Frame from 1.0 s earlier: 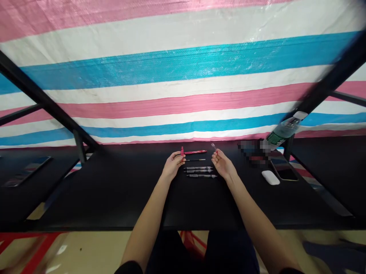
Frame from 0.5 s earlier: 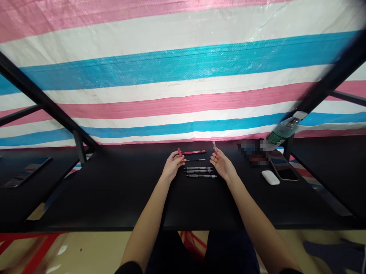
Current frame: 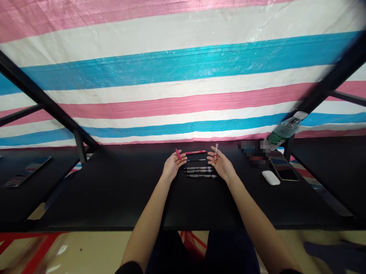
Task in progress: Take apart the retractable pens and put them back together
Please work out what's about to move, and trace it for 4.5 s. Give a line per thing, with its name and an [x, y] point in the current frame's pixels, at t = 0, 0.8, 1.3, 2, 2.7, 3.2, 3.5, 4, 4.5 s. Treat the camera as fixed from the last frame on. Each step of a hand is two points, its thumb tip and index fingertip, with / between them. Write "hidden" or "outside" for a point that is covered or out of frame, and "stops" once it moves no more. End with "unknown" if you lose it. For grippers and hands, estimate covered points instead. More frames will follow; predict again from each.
red retractable pen: [178, 155] [182, 153] [182, 154] [184, 157] [186, 158] [180, 152] [182, 153] stops
clear pen barrel with red clip: [216, 151] [212, 150] [210, 156] hidden hidden hidden hidden hidden hidden
thin pen refill: [196, 160] [196, 160] [196, 160] [196, 160] [196, 163] [199, 154] [203, 149] [199, 153] [198, 154]
left hand: [178, 156]/[181, 151] [184, 155]/[183, 153] [182, 153]/[184, 155] [184, 160]/[185, 159] [185, 160]/[187, 159] [179, 152]/[181, 153] [181, 151]/[185, 156] [184, 155]/[184, 153] [185, 155]/[184, 152]
right hand: [216, 151]/[212, 148] [212, 155]/[209, 150] [212, 159]/[210, 159] [208, 161]/[205, 160] [206, 162]/[205, 163] [210, 156]/[209, 158] [212, 154]/[211, 156] stops

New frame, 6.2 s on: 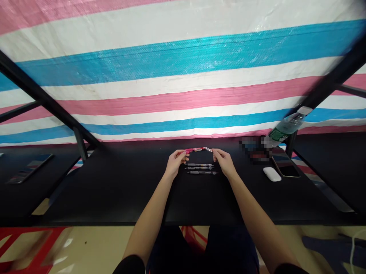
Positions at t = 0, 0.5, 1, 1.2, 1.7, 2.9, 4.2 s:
red retractable pen: [189, 151] [196, 153] [197, 155] [198, 155] [197, 154] [198, 154] [220, 154]
left hand: [187, 152]/[186, 152] [189, 153]/[188, 155] [190, 152]/[189, 160] [192, 155]/[191, 157] [188, 151]/[188, 159] [191, 154]/[191, 156] [191, 155]/[192, 157]
right hand: [214, 150]/[209, 152] [209, 153]/[207, 152] [209, 154]/[203, 153] [209, 153]/[203, 153] [212, 151]/[206, 152] [213, 150]/[207, 152] [236, 143]/[229, 151]

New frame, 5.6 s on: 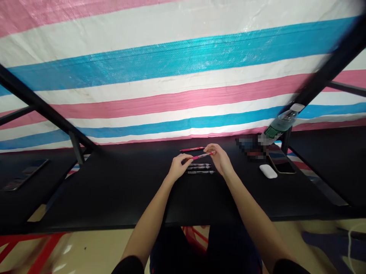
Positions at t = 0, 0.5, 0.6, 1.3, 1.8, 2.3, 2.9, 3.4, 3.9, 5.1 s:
red retractable pen: [201, 156] [193, 157] [193, 157] [193, 157] [189, 152] stops
black retractable pen: [198, 164] [198, 164] [198, 164] [198, 164] [194, 165] [193, 163] [190, 163] [191, 164] [192, 162] [193, 160]
black retractable pen: [198, 167] [198, 167] [198, 167] [198, 167] [193, 168] [192, 165] [189, 165] [192, 169] stops
black retractable pen: [201, 172] [201, 172] [201, 172] [201, 172] [195, 171] [193, 168] [189, 168] [192, 173] stops
left hand: [192, 159]/[194, 159] [183, 158]/[184, 156] [183, 158]/[184, 157] [183, 156]/[184, 157] [181, 155]/[181, 154] [179, 154]/[179, 155] [185, 161]/[185, 165] [186, 164]/[185, 167] [188, 163]/[186, 165] [189, 161]/[190, 161]

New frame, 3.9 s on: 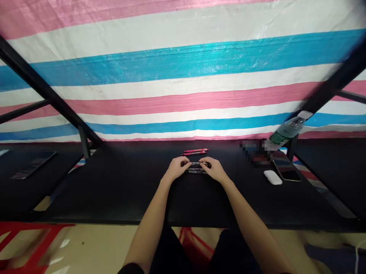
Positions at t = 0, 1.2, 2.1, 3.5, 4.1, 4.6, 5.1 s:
black retractable pen: [195, 163] [196, 161] [195, 162] [188, 158] [187, 157] [182, 155] [183, 156]
left hand: [191, 164]/[189, 166] [192, 162]/[193, 162] [191, 161]/[190, 166] [188, 158]/[188, 159] [188, 158]/[189, 157] [183, 155]/[184, 155] [184, 156]/[185, 157]
right hand: [201, 164]/[199, 163] [202, 161]/[201, 164] [201, 163]/[201, 164] [205, 161]/[203, 159] [205, 161]/[203, 162] [208, 162]/[206, 162] [205, 162]/[204, 161]

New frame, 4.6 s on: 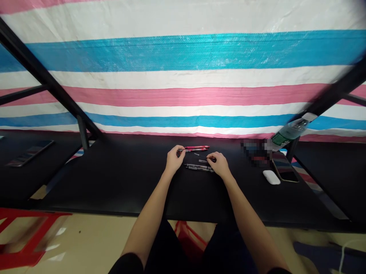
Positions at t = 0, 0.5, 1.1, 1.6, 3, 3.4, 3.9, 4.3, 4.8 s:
clear pen barrel with black clip: [210, 158] [210, 159] [213, 153] [216, 149] [213, 149] [213, 151] [214, 153] [214, 155] hidden
left hand: [184, 151]/[185, 150] [185, 152]/[186, 153] [185, 150]/[184, 155] [188, 150]/[186, 150] [187, 151]/[185, 147] [185, 154]/[187, 150] stops
right hand: [208, 159]/[206, 159] [205, 159]/[205, 158] [202, 161]/[202, 162] [217, 148]/[215, 149] [212, 152]/[213, 148] [214, 154]/[213, 153] [217, 156]/[214, 155] [215, 157]/[213, 155] [207, 160]/[206, 159]

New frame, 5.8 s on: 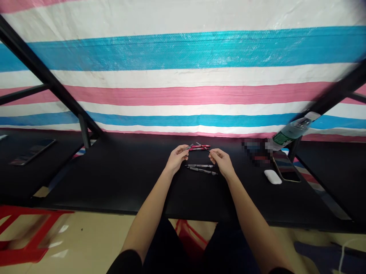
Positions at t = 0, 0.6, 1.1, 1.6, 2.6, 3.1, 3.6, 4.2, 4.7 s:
black retractable pen: [188, 148] [188, 148] [189, 148] [189, 150] [190, 148] [192, 152] [198, 151] [201, 152] [199, 155]
left hand: [190, 151]/[188, 148] [189, 150]/[189, 147] [190, 151]/[190, 148] [192, 152]/[192, 150] [190, 149]/[190, 152] [193, 151]/[192, 153] [194, 153]/[194, 152] [194, 153]/[195, 153] [195, 152]/[192, 160]
right hand: [211, 151]/[210, 153] [209, 153]/[208, 155] [214, 149]/[213, 151] [213, 150]/[212, 151] [213, 153]/[215, 157] [216, 150]/[213, 149] [218, 149]/[216, 150] [215, 149]/[211, 150] [210, 151]/[205, 153]

